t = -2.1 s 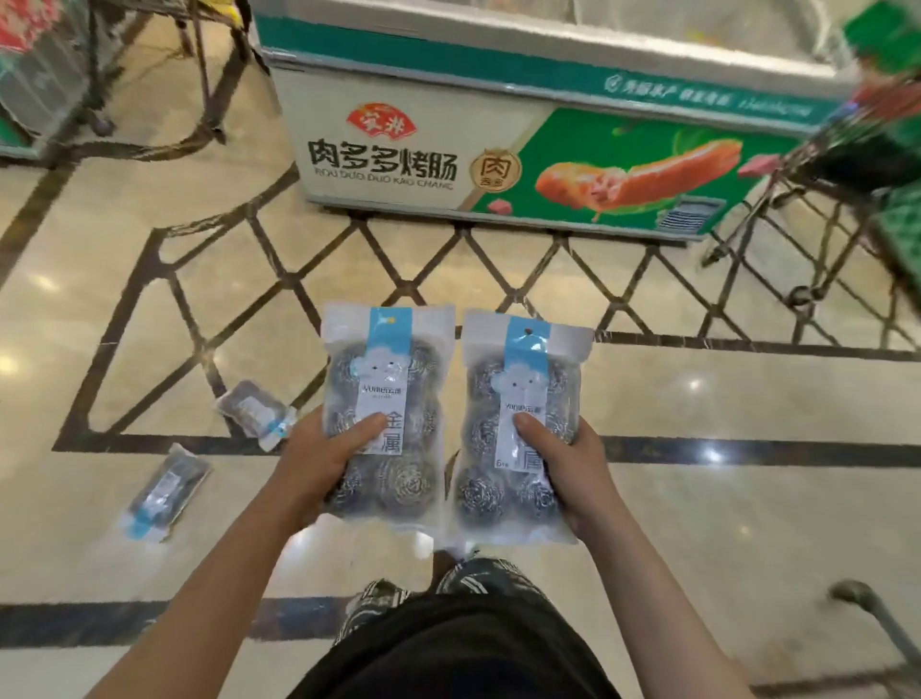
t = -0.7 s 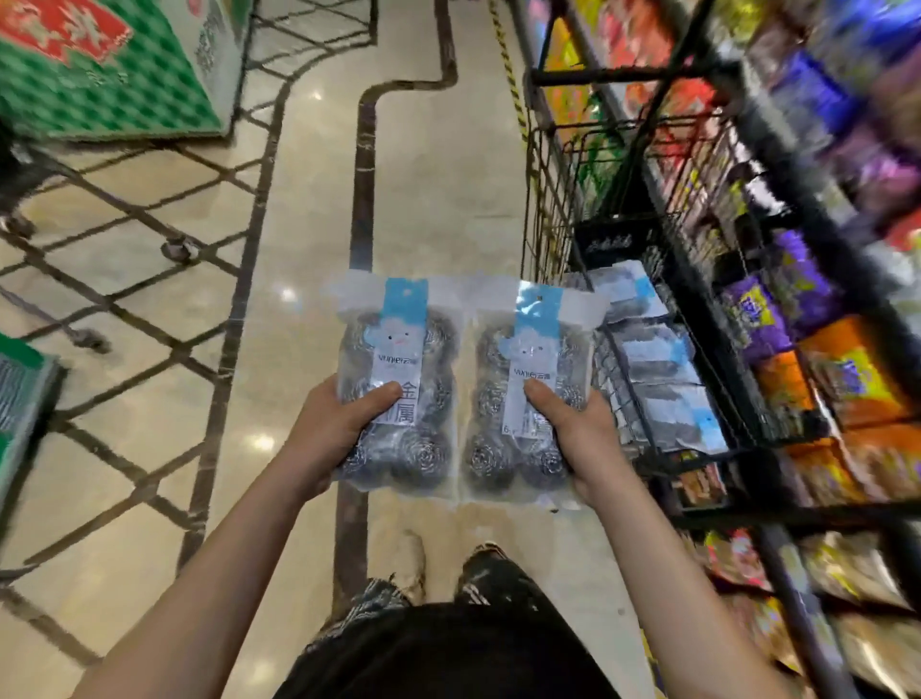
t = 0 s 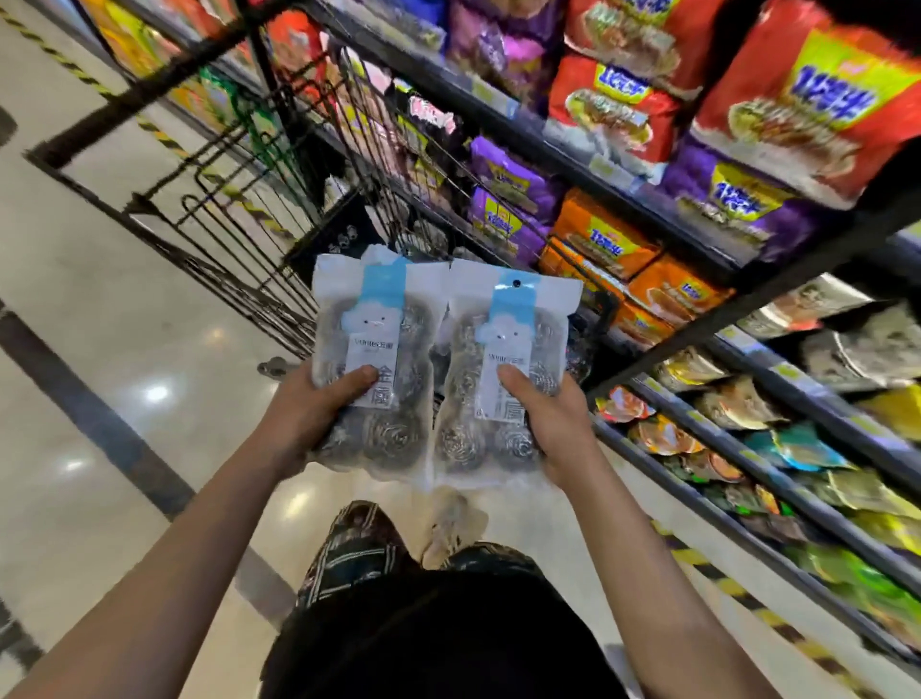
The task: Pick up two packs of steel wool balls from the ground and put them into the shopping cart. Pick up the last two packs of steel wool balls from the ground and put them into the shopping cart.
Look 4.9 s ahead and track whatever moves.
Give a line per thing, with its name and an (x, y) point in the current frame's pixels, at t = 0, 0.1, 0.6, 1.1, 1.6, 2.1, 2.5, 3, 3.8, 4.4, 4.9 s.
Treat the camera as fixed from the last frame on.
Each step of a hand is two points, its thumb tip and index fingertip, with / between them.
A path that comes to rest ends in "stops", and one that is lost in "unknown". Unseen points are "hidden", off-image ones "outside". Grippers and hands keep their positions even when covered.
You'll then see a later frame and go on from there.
steel wool pack with blue label: (377, 368) (389, 350) (419, 287) (445, 320) (443, 332) (439, 342) (439, 342) (439, 342) hidden hidden hidden
steel wool pack with blue label: (504, 375) (511, 360) (526, 339) (516, 351) (510, 367) (517, 369) (517, 369) (517, 369) hidden hidden hidden
left hand: (372, 373)/(369, 368) (385, 348)/(382, 342) (419, 274)/(418, 271) (449, 310)/(440, 306) (446, 330)/(423, 314) (438, 278)/(418, 277) (517, 278)/(521, 262) (707, 635)/(721, 600) outside outside outside
right hand: (502, 373)/(512, 355) (510, 359)/(521, 343) (521, 331)/(536, 335) (510, 342)/(522, 352) (506, 365)/(533, 385) (522, 324)/(548, 348) (590, 351)/(626, 362) outside outside outside outside

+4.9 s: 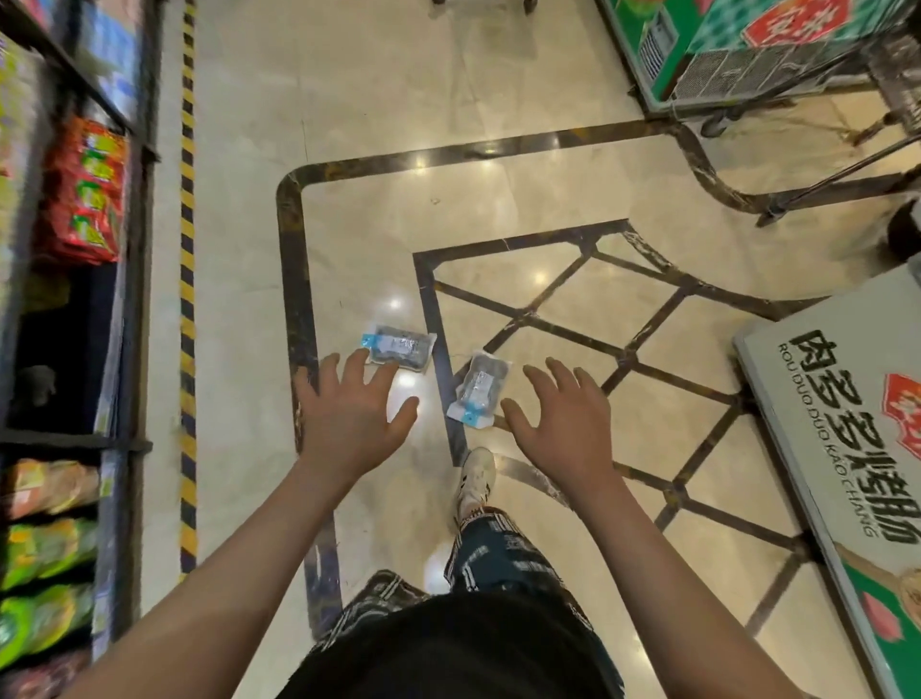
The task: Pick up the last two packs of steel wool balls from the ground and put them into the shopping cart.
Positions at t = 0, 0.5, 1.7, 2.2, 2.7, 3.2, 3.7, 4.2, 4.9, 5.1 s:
steel wool pack with blue label: (399, 347) (399, 347) (400, 352) (422, 324) (417, 259) (535, 277) (710, 565) outside outside hidden
steel wool pack with blue label: (478, 389) (478, 389) (483, 393) (511, 343) (529, 271) (633, 364) outside outside outside hidden
left hand: (413, 397)/(388, 372) (443, 328)/(429, 312) (409, 353)/(404, 355) (409, 330)/(420, 333) (420, 243)/(398, 255) (555, 264)/(527, 251) (747, 583)/(716, 521) outside unknown
right hand: (508, 401)/(528, 373) (495, 341)/(503, 324) (497, 394)/(497, 385) (512, 341)/(513, 343) (531, 265)/(531, 263) (636, 346)/(652, 361) outside outside unknown

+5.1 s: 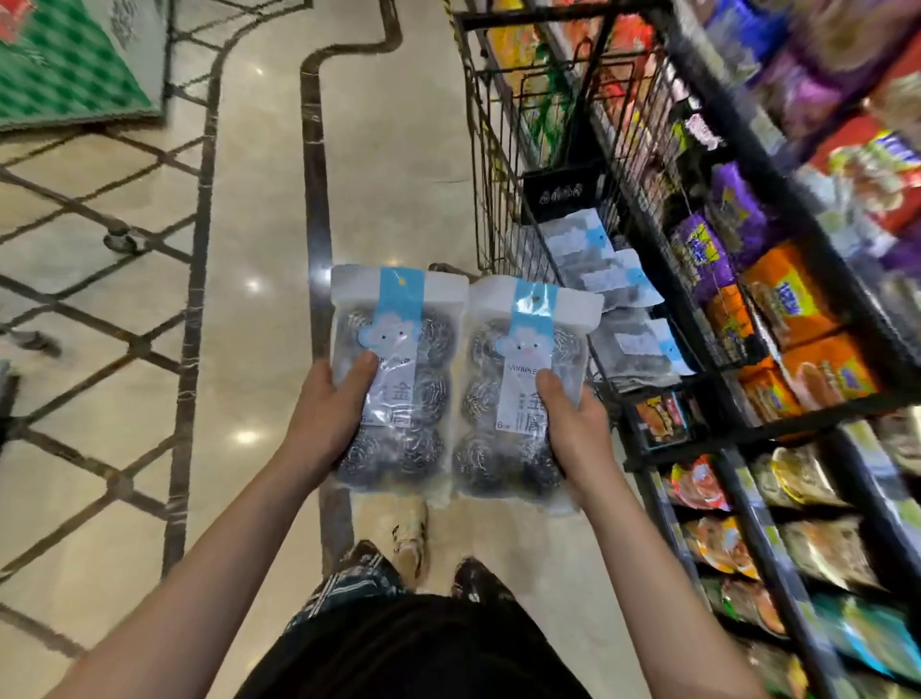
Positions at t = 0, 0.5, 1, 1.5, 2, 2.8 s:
steel wool pack with blue label: (394, 380) (520, 254) (624, 201) (614, 196) (578, 230) (578, 218)
steel wool pack with blue label: (522, 389) (609, 310) (693, 269) (663, 298) (636, 331) (637, 309)
left hand: (373, 351)/(366, 361) (520, 216)/(501, 233) (633, 177)/(624, 190) (628, 176)/(603, 187) (588, 217)/(572, 219) (591, 205)/(584, 203)
right hand: (542, 374)/(533, 378) (642, 280)/(632, 293) (720, 258)/(712, 261) (684, 286)/(666, 306) (652, 321)/(643, 344) (647, 314)/(651, 330)

